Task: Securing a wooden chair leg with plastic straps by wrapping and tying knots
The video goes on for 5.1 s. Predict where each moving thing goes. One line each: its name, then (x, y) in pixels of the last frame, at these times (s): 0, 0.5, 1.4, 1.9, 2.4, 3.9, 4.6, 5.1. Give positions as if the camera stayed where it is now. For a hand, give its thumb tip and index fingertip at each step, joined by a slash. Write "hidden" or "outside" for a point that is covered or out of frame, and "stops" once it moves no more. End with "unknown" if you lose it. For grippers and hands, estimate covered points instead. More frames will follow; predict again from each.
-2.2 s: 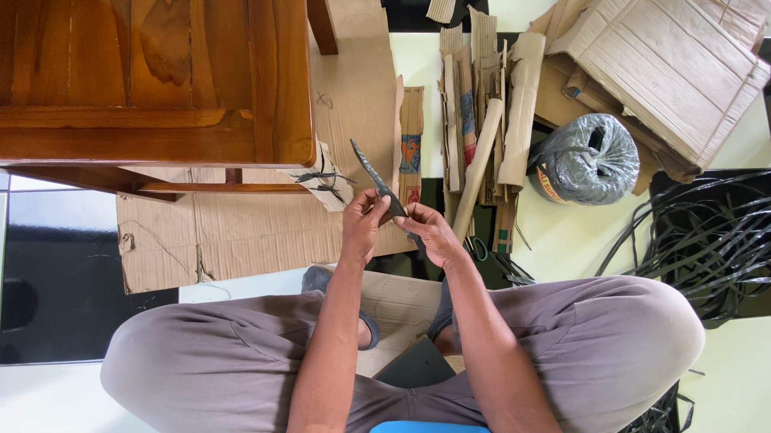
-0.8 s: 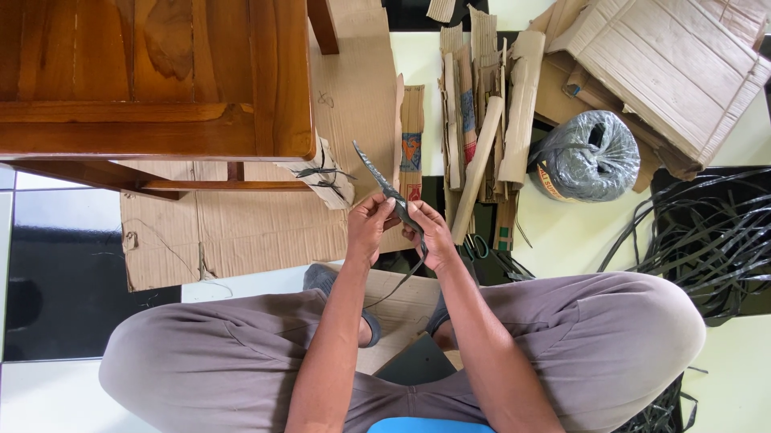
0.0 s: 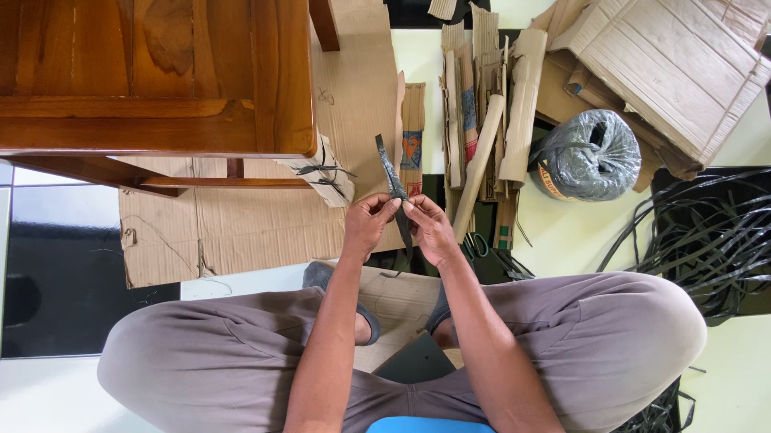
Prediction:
black plastic strap: (401, 202) (390, 211) (396, 211) (403, 218) (405, 218) (402, 204) stops
left hand: (400, 203)/(397, 204) (383, 193)/(377, 193) (394, 196)/(383, 196) (408, 210)/(396, 206) (400, 203)/(393, 201) (397, 196)/(392, 192) (404, 205)/(396, 208) (400, 202)/(397, 210)
right hand: (404, 204)/(406, 203) (395, 220)/(396, 216) (399, 212)/(404, 219) (404, 200)/(402, 205) (402, 201)/(402, 198) (402, 205)/(407, 186) stops

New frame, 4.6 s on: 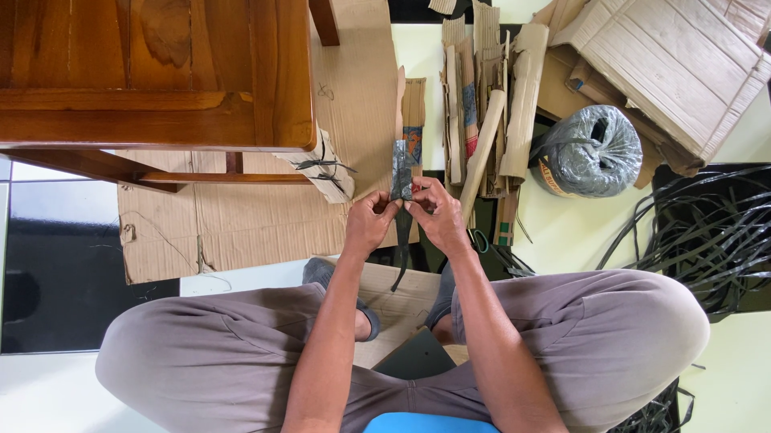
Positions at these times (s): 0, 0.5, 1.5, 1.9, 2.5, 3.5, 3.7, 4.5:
black plastic strap: (402, 202) (401, 202) (399, 186) (368, 179) (391, 202) (387, 207) (394, 210) (402, 199)
left hand: (403, 204)/(395, 206) (400, 200)/(396, 209) (407, 184)/(405, 185) (377, 166)/(380, 166) (397, 192)/(396, 197) (387, 190)/(396, 178) (397, 193)/(404, 179) (400, 196)/(397, 197)
right hand: (407, 204)/(412, 179) (407, 204)/(410, 183) (402, 219)/(407, 208) (408, 269)/(416, 251) (407, 203)/(393, 199) (409, 199)/(402, 198) (390, 213)/(390, 206) (407, 201)/(406, 207)

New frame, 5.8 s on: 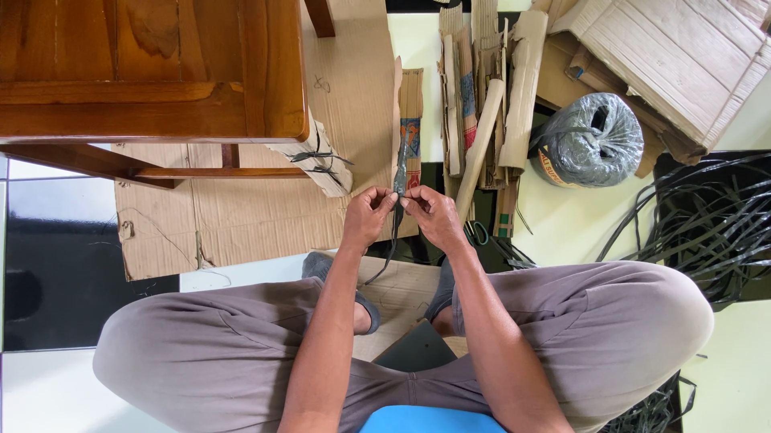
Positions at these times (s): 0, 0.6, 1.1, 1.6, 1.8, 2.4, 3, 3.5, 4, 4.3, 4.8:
black plastic strap: (399, 198) (398, 200) (399, 199) (399, 195) (398, 187) (385, 185) (388, 194) (389, 206) (370, 212) (365, 234) (388, 218)
left hand: (395, 197)/(394, 198) (396, 200)/(393, 200) (396, 198)/(395, 198) (403, 196)/(396, 201) (406, 187)/(397, 192) (387, 174)/(383, 180) (391, 192)/(386, 196) (390, 206)/(388, 202) (371, 196)/(374, 187) (356, 178)/(356, 174) (363, 197)/(362, 196)
right hand: (403, 199)/(403, 200) (405, 200)/(406, 201) (407, 199)/(405, 196) (403, 205)/(407, 193) (404, 214)/(409, 198) (412, 254)/(415, 245) (432, 184)/(410, 173) (389, 216)/(379, 224) (383, 248)/(381, 263) (404, 272)/(399, 283) (384, 223)/(388, 224)

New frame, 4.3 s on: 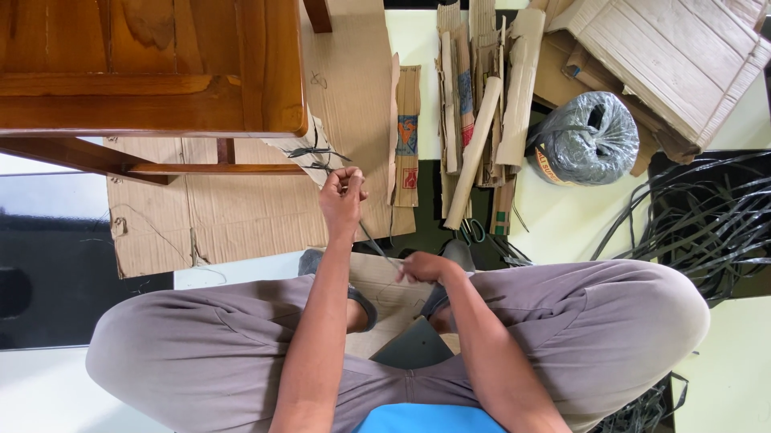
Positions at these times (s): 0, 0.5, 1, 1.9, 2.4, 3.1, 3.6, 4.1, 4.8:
black plastic strap: (365, 231) (388, 215) (383, 235) (397, 204) (385, 186) (404, 192) (404, 191) (405, 190) (427, 193)
thin black plastic strand: hidden (388, 255) (380, 168) stops
left hand: (357, 175)/(357, 171) (363, 194)/(362, 193) (366, 206)/(364, 206) (395, 198)/(396, 200) (387, 183)/(384, 179) (399, 190)/(401, 188) (400, 190)/(399, 188) (400, 190)/(401, 189) (411, 214)/(416, 202)
right hand: (403, 270)/(398, 280) (384, 220)/(388, 221) (396, 238)/(391, 234) (398, 210)/(403, 195) (400, 205)/(398, 201) (413, 189)/(413, 189) (409, 192)/(410, 191) (410, 191)/(412, 191) (483, 165)/(483, 159)

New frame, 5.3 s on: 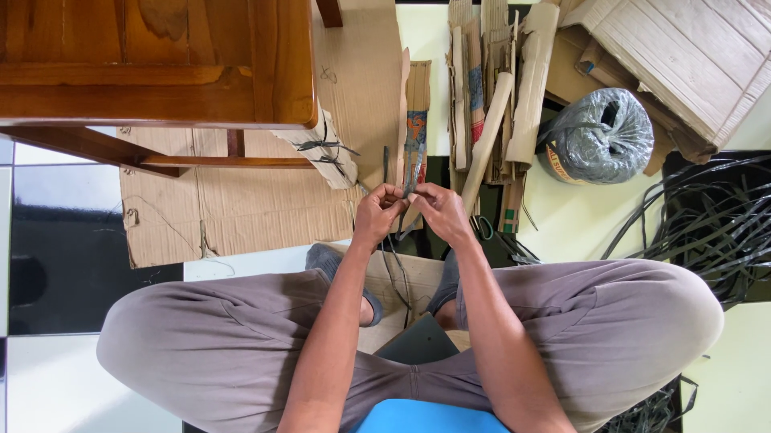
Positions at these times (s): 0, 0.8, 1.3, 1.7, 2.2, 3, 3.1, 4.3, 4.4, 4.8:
black plastic strap: (406, 195) (410, 192) (410, 192) (404, 186) (379, 176) (380, 203) (381, 216) (354, 150) (349, 150) (330, 165)
left hand: (406, 204)/(403, 197) (406, 186)/(408, 189) (413, 190)/(410, 189) (408, 179)/(405, 180) (377, 156)/(375, 167) (379, 182)/(377, 184) (379, 191)/(376, 192) (304, 164)/(295, 153) (302, 164)/(293, 137) (317, 165)/(318, 158)
right hand: (414, 198)/(411, 192) (409, 199)/(411, 199) (411, 199)/(409, 204) (406, 221)/(409, 224) (417, 255)/(420, 260) (395, 224)/(385, 231) (393, 234)/(384, 239) (371, 138)/(364, 135) (366, 138)/(367, 144) (368, 139)/(377, 143)

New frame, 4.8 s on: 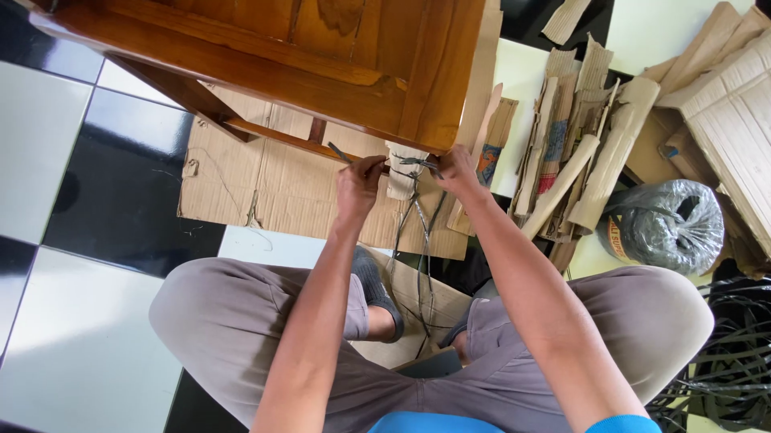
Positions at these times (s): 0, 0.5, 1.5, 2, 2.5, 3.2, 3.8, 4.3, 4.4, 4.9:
black plastic strap: (392, 168) (410, 187) (414, 205) (405, 202) (406, 201) (407, 198) (406, 196) (411, 187) stops
left hand: (384, 166)/(386, 160) (397, 190)/(396, 192) (413, 208)/(409, 205) (413, 211)/(409, 208) (407, 212)/(407, 208) (393, 187)/(399, 198) (408, 208)/(407, 201) (396, 198)/(396, 201) (392, 198)/(393, 200) (384, 196)/(385, 198)
right hand: (432, 153)/(438, 160) (423, 193)/(423, 195) (437, 218)/(435, 203) (404, 204)/(407, 202) (412, 205)/(405, 199) (413, 202)/(410, 203) (410, 204)/(408, 201) (428, 175)/(433, 172) (430, 172)/(436, 169) (442, 170)/(444, 165)

